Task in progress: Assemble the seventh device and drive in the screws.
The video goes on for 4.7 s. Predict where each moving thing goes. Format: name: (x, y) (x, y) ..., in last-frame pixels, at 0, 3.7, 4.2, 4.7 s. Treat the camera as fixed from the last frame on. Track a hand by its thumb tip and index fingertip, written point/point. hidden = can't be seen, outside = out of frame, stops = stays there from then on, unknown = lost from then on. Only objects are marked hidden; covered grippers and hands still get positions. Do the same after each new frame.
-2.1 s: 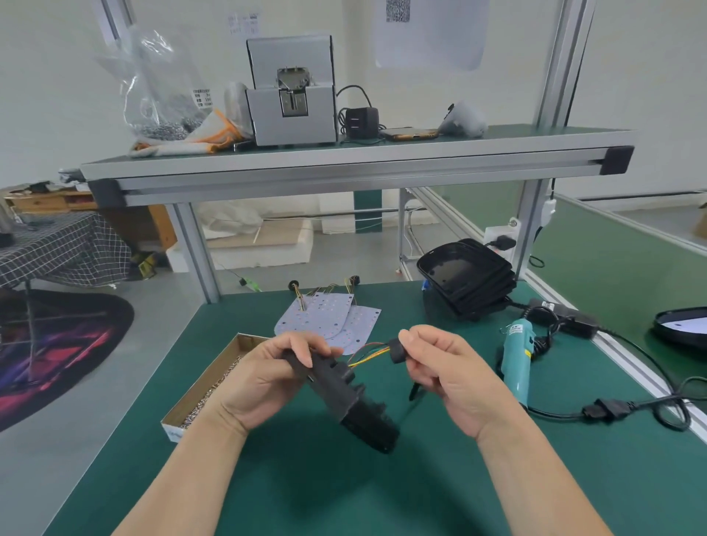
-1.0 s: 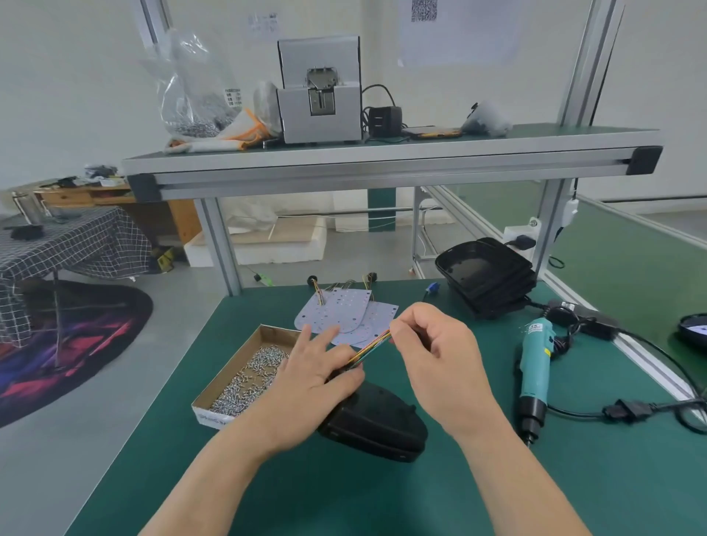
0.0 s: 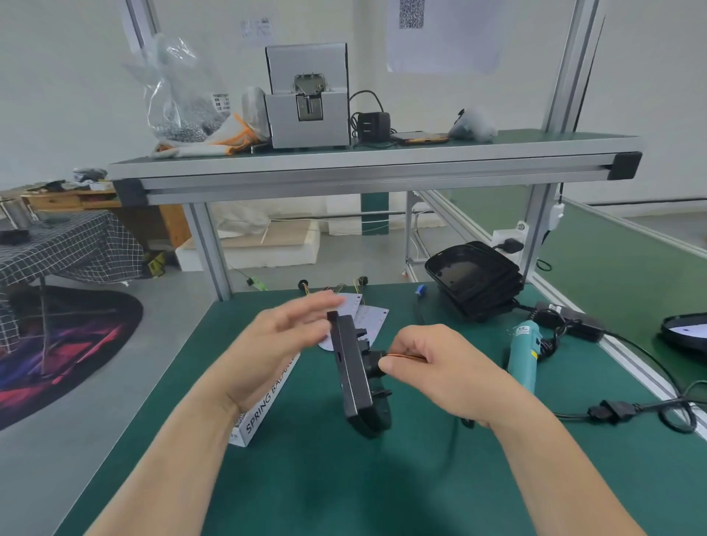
black lamp housing with white LED board and cable: (358, 374) (382, 402) (404, 408) (392, 433)
left hand: (339, 333)/(351, 301) (386, 362)/(390, 367) (392, 339)/(378, 326) (379, 366)/(369, 350)
right hand: (379, 358)/(402, 372) (399, 347)/(390, 328) (404, 352)/(396, 339) (398, 365)/(394, 357)

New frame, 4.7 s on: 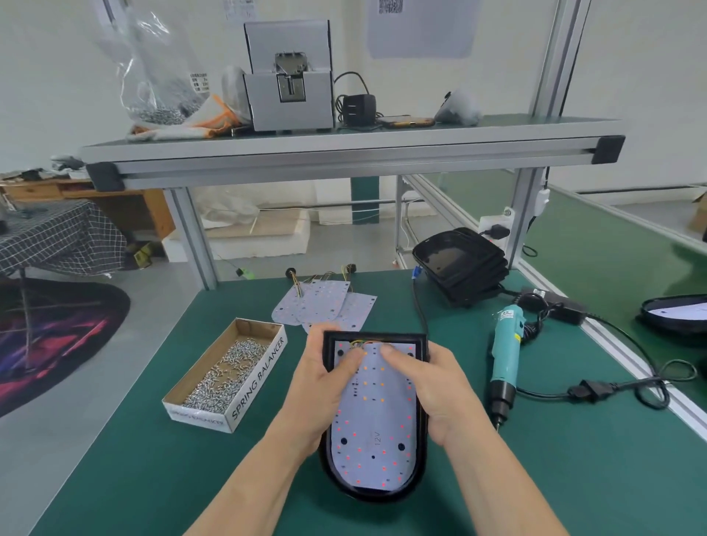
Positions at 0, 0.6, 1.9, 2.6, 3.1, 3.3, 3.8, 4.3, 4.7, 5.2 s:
black lamp housing with white LED board and cable: (374, 414) (373, 406) (379, 407) (380, 406) (365, 401) stops
teal electric screwdriver: (505, 359) (505, 359) (505, 359) (505, 359) (505, 359) (506, 355) (534, 346) (496, 310) (471, 304) (474, 287)
small bunch of silver screws: hidden hidden hidden (220, 379) hidden hidden hidden hidden (369, 372) (371, 364)
left hand: (364, 350)/(354, 335) (359, 352)/(350, 343) (218, 381)/(223, 386) (226, 365)/(219, 372) (304, 329)/(304, 337) (325, 329)/(326, 333) (350, 359)/(356, 350) (371, 377)/(379, 370) (369, 377)/(373, 371) (367, 373)/(370, 365)
right hand: (383, 349)/(379, 341) (388, 383)/(386, 364) (402, 378)/(409, 339) (402, 376)/(411, 339) (412, 351)/(426, 329) (483, 342)/(514, 328) (508, 330)/(516, 334) (494, 277)/(487, 277) (454, 274)/(451, 278) (447, 257)/(459, 267)

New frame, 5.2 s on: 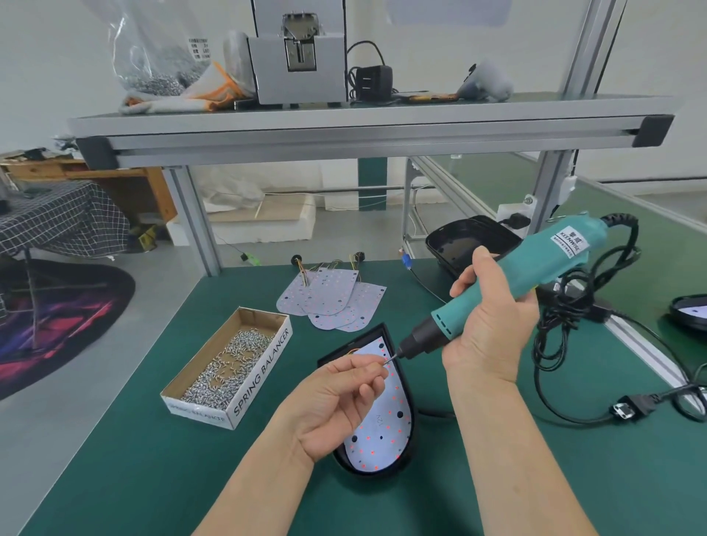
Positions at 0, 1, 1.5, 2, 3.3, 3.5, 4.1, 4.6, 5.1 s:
black lamp housing with white LED board and cable: (377, 406) (377, 406) (377, 406) (377, 406) (398, 397) (399, 397) (398, 396) (399, 398) (385, 413)
teal electric screwdriver: (506, 284) (508, 283) (509, 292) (515, 278) (460, 273) (459, 272) (451, 275) (470, 276) (488, 298)
left hand: (379, 373)/(383, 365) (383, 367)/(389, 365) (387, 370)/(384, 362) (323, 367)/(302, 397) (381, 387)/(381, 378) (381, 387)/(381, 379) (382, 384)/(384, 379) (383, 382)/(378, 381) (312, 396)/(323, 377)
right hand: (473, 249)/(486, 261) (472, 251)/(483, 263) (477, 256)/(489, 269) (487, 241)/(499, 257) (435, 254)/(448, 266) (433, 253)/(445, 265) (424, 262)/(434, 270) (439, 260)/(451, 266) (465, 268)/(476, 280)

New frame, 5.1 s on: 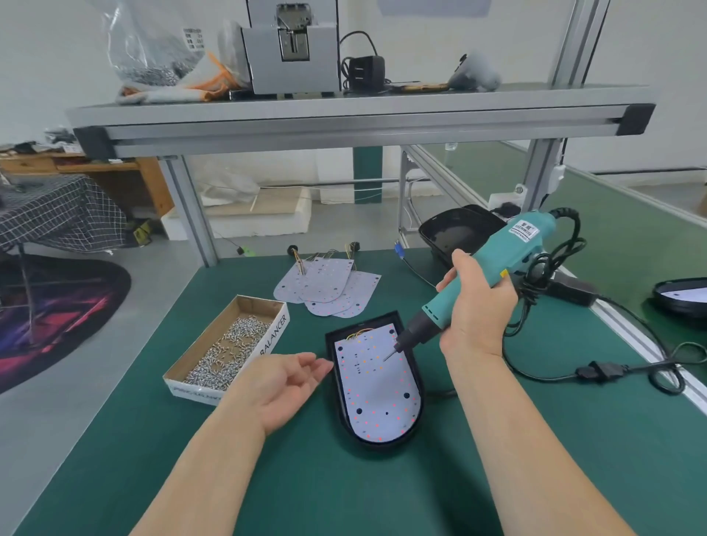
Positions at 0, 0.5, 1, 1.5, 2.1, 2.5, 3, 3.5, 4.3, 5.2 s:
teal electric screwdriver: (475, 279) (484, 269) (485, 274) (487, 274) (494, 285) (494, 271) (452, 296) (446, 305) (435, 311) (501, 275)
small bunch of silver screws: hidden hidden (363, 358) (365, 359) (378, 357) hidden hidden hidden hidden hidden
left hand: (309, 377)/(319, 358) (347, 345)/(352, 357) (362, 370)/(373, 363) (363, 373)/(372, 362) (375, 369)/(380, 349) (327, 352)/(324, 377) (379, 370)/(354, 370) (377, 370)/(355, 373) (380, 371)/(358, 372) (349, 365)/(343, 360)
right hand: (454, 252)/(465, 263) (456, 238)/(467, 249) (453, 244)/(463, 254) (455, 245)/(467, 256) (472, 255)/(481, 266) (465, 246)/(477, 255) (420, 283)/(429, 295) (414, 292)/(422, 301) (404, 299)/(412, 311) (474, 242)/(481, 260)

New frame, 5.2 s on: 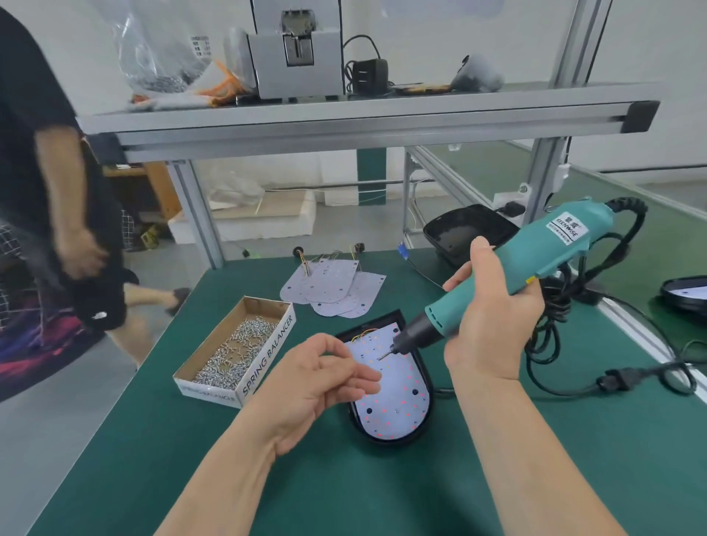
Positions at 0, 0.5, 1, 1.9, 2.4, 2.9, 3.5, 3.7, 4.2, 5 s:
black lamp housing with white LED board and cable: (389, 378) (389, 378) (389, 378) (403, 380) (403, 385) (403, 386) (402, 389) (405, 387) (396, 379) (376, 372)
teal electric screwdriver: (506, 273) (493, 273) (500, 274) (465, 246) (410, 251) (397, 252) (402, 257) (419, 251) (523, 321) (568, 361)
left hand: (355, 363)/(350, 359) (363, 365)/(371, 353) (369, 359)/(370, 347) (385, 371)/(383, 369) (389, 369)/(389, 360) (392, 371)/(389, 359) (392, 375)/(388, 360) (391, 371)/(389, 360) (374, 368)/(379, 360) (355, 356)/(357, 352)
right hand: (478, 240)/(485, 258) (467, 240)/(474, 261) (474, 240)/(480, 259) (441, 227)/(450, 242) (388, 243)/(397, 257) (378, 245)/(391, 261) (381, 244)/(392, 261) (391, 239)/(402, 256) (508, 289)/(530, 299) (473, 317)/(476, 303)

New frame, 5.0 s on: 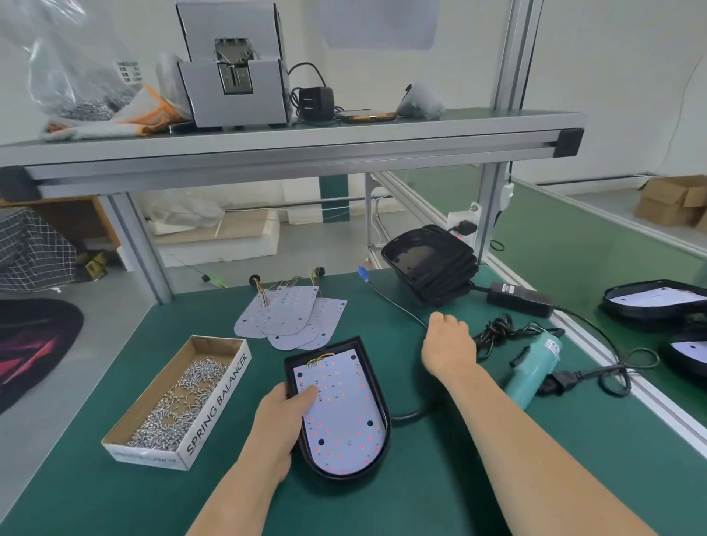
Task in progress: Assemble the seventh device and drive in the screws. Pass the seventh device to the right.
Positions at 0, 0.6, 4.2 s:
black lamp housing with white LED board and cable: (338, 409) (355, 407) hidden
left hand: (315, 394)/(317, 389) (324, 372)/(332, 372) unknown
right hand: (434, 340)/(436, 325) (432, 408)/(407, 391) unknown

